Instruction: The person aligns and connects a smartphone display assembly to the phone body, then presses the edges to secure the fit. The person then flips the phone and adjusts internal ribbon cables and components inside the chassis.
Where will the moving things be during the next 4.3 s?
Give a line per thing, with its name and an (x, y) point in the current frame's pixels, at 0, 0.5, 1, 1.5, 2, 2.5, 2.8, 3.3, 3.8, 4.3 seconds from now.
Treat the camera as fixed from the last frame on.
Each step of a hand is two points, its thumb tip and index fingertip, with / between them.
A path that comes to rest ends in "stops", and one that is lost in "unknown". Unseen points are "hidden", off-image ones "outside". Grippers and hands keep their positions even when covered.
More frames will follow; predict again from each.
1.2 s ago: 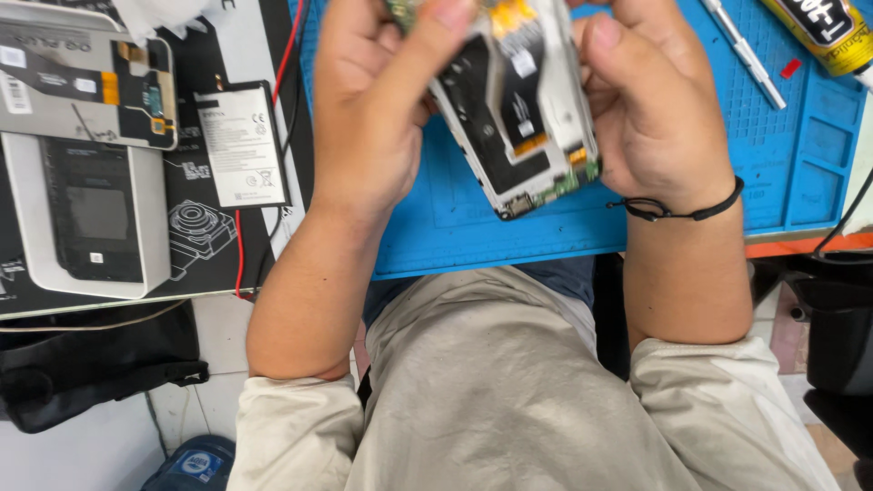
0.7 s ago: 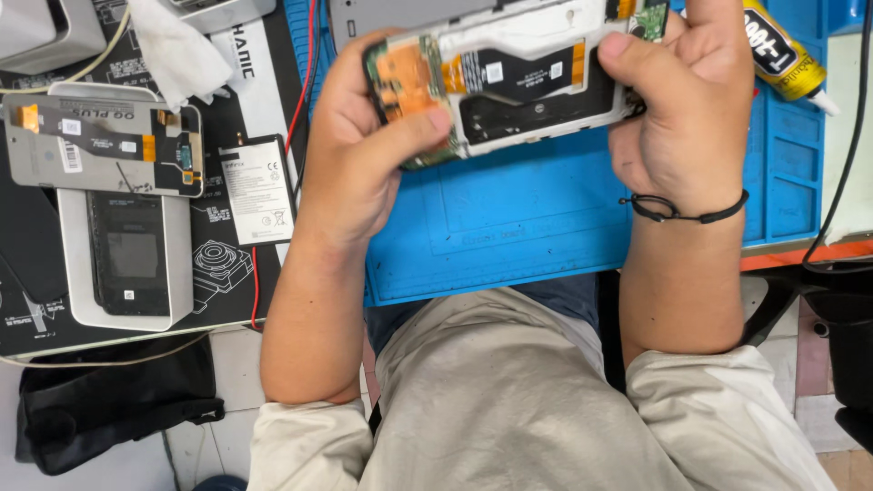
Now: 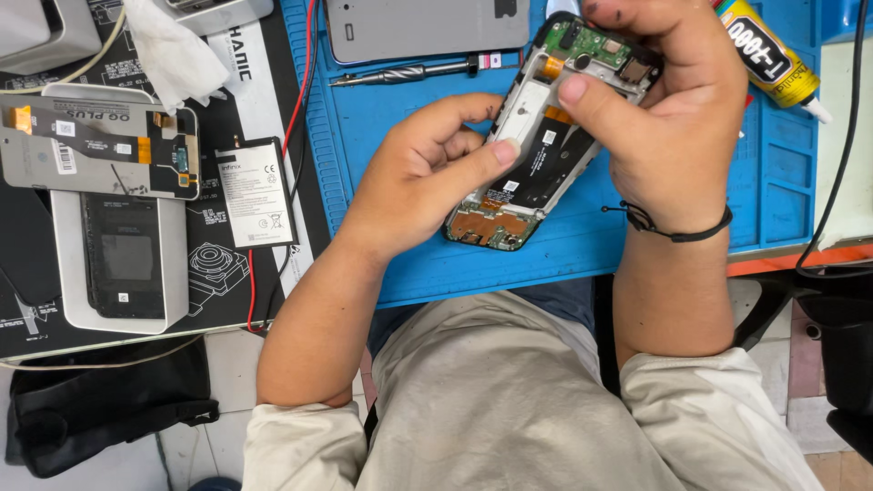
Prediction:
opened smartphone with exposed circuit boards: (550, 134) (548, 135) (545, 137) (547, 139) (554, 136) (556, 157) (559, 151) (555, 151) (537, 124) (450, 99)
left hand: (502, 151)/(517, 117) (511, 164)/(526, 122) (509, 164)/(522, 128) (511, 160)/(524, 128) (517, 167)/(523, 124) (517, 174)/(527, 135) (516, 175)/(529, 136) (512, 176)/(524, 139) (367, 110)/(420, 40) (459, 166)/(430, 90)
right hand: (565, 85)/(608, 17) (547, 94)/(591, 45) (549, 87)/(586, 53) (562, 87)/(594, 48) (573, 91)/(610, 50) (573, 97)/(613, 64) (567, 102)/(624, 47) (569, 103)/(632, 34) (632, 50)/(629, 11) (573, 115)/(559, 73)

